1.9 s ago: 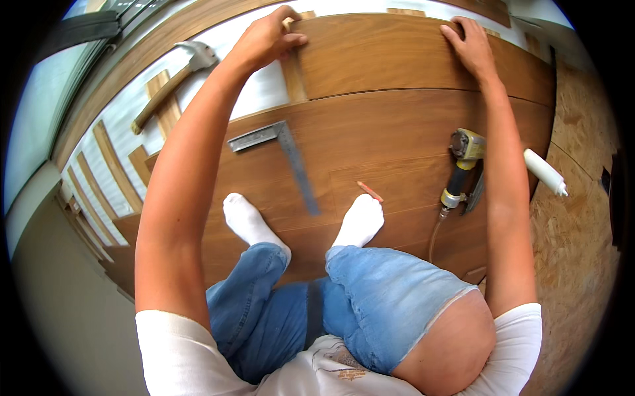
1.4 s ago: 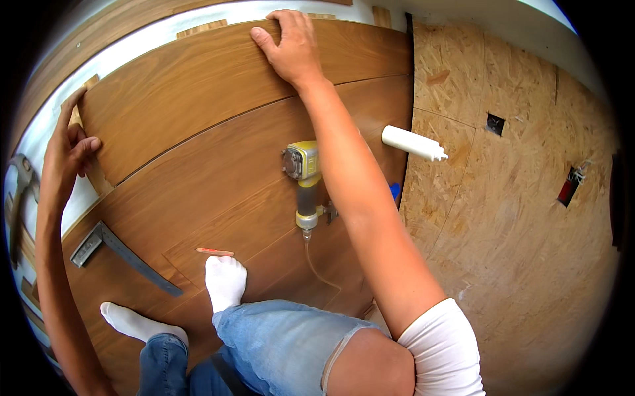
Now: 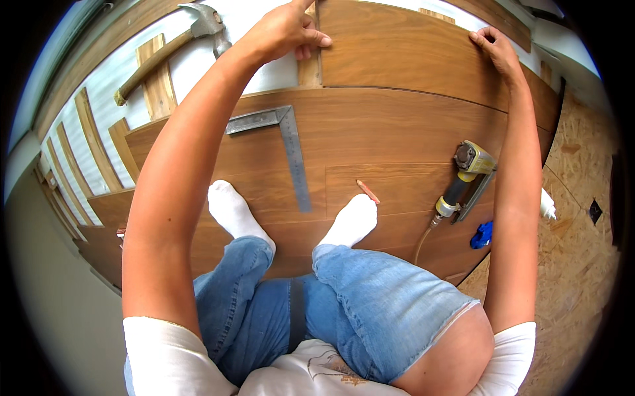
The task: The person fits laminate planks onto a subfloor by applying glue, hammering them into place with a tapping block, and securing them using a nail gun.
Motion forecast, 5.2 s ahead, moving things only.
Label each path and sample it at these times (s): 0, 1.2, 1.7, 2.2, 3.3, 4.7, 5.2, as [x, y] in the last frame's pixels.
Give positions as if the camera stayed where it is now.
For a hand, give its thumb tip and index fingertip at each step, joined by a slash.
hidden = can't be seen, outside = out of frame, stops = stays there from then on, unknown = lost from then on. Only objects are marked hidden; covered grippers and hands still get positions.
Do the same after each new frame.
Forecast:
brown laminate plank: [437, 54] [419, 56] stops
claw hammer with wooden handle: [174, 47] [171, 47] [164, 54] outside outside outside [508, 19]
left hand: [328, 39]/[326, 0] [189, 45]/[188, 25] [152, 75]/[148, 66] outside [464, 3]/outside [460, 5]/outside [498, 24]/[500, 11]
right hand: [469, 33]/[476, 37] [443, 62]/[467, 58] [437, 84]/[457, 73] [434, 85]/[453, 73] [435, 89]/[455, 76] unknown

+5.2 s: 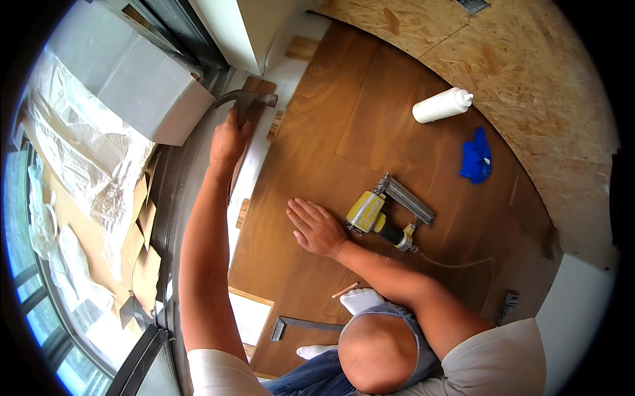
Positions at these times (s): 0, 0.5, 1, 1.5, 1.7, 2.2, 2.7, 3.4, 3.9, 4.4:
claw hammer with wooden handle: [238, 119] [245, 111] [254, 107] [249, 111] [253, 111] [234, 156] [224, 176] [219, 208] [227, 321] [247, 331]
left hand: [248, 124]/[236, 111] [259, 111]/[246, 98] [260, 108]/[252, 86] [257, 113]/[248, 93] [258, 113]/[250, 92] [243, 156]/[233, 140] [234, 177]/[223, 162] [228, 208]/[216, 194] [231, 307]/[220, 300] [248, 318]/[236, 312]

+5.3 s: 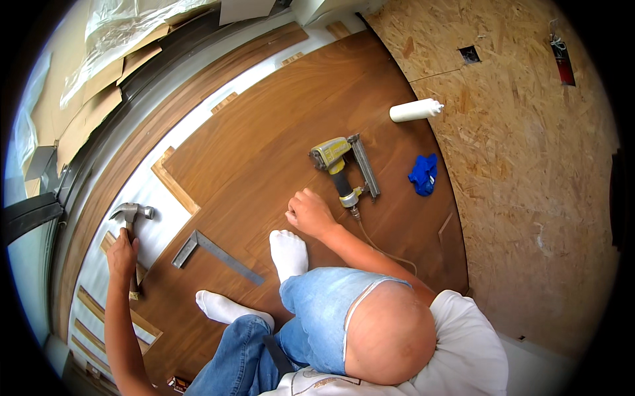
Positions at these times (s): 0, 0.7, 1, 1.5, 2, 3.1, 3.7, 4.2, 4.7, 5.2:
yellow pneumatic nail gun: [342, 166] [342, 163] [322, 137] [170, 174] [177, 177] [160, 160] [169, 96] [236, 72] [227, 77] [236, 76]
orange carpenter pencil: [293, 212] [295, 225] [295, 225] hidden hidden hidden hidden hidden hidden hidden
left hand: [134, 240]/[126, 236] [151, 335]/[146, 334] [179, 350]/[173, 356] [177, 348]/[173, 356] [177, 348]/[172, 356] [178, 349]/[172, 356] [178, 350]/[173, 356] [90, 204]/[82, 195] [140, 86]/[141, 83] [210, 41]/[221, 46]
right hand: [289, 212]/[297, 212] [337, 180]/[355, 149] [329, 164]/[330, 125] [180, 185]/[184, 176] [182, 178]/[186, 177] [162, 161]/[164, 153] [165, 102]/[177, 95] [232, 58]/[237, 62] [228, 74]/[232, 81] [230, 76]/[240, 78]

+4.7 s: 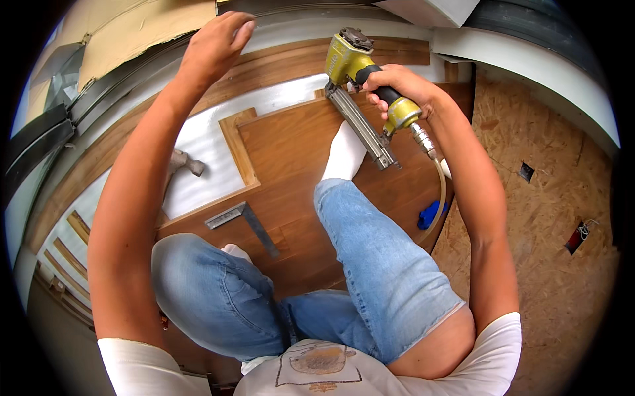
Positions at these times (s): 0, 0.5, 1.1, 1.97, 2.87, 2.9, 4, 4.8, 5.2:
yellow pneumatic nail gun: [364, 87] [373, 87] [363, 85] [356, 86] [431, 104] [431, 103] [419, 139] [374, 213] [382, 214]
left hand: [253, 24]/[251, 17] [359, 27]/[362, 35] [355, 34]/[357, 42] [350, 52]/[360, 56] [283, 135]/[292, 124] [282, 135]/[292, 124] [281, 131]/[293, 121] [277, 123]/[283, 119] [276, 122]/[285, 117]
right hand: [368, 86]/[363, 90] [369, 90]/[377, 98] [365, 88]/[370, 93] [367, 93]/[368, 100] [440, 112]/[430, 108] [439, 110]/[429, 107] [400, 175]/[411, 162] [332, 221]/[364, 219] [340, 221]/[367, 218]

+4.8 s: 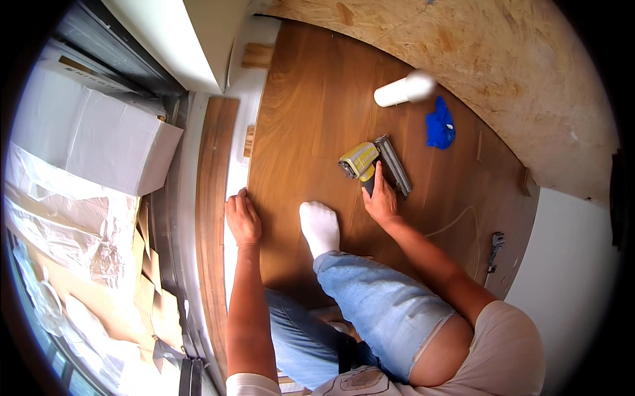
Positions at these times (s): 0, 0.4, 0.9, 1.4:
blue cloth: [440, 125] [440, 125] [440, 128] [353, 97]
right hand: [364, 189]/[381, 161] [368, 184]/[382, 158] [430, 137]/[438, 130] [352, 114]/[360, 97]

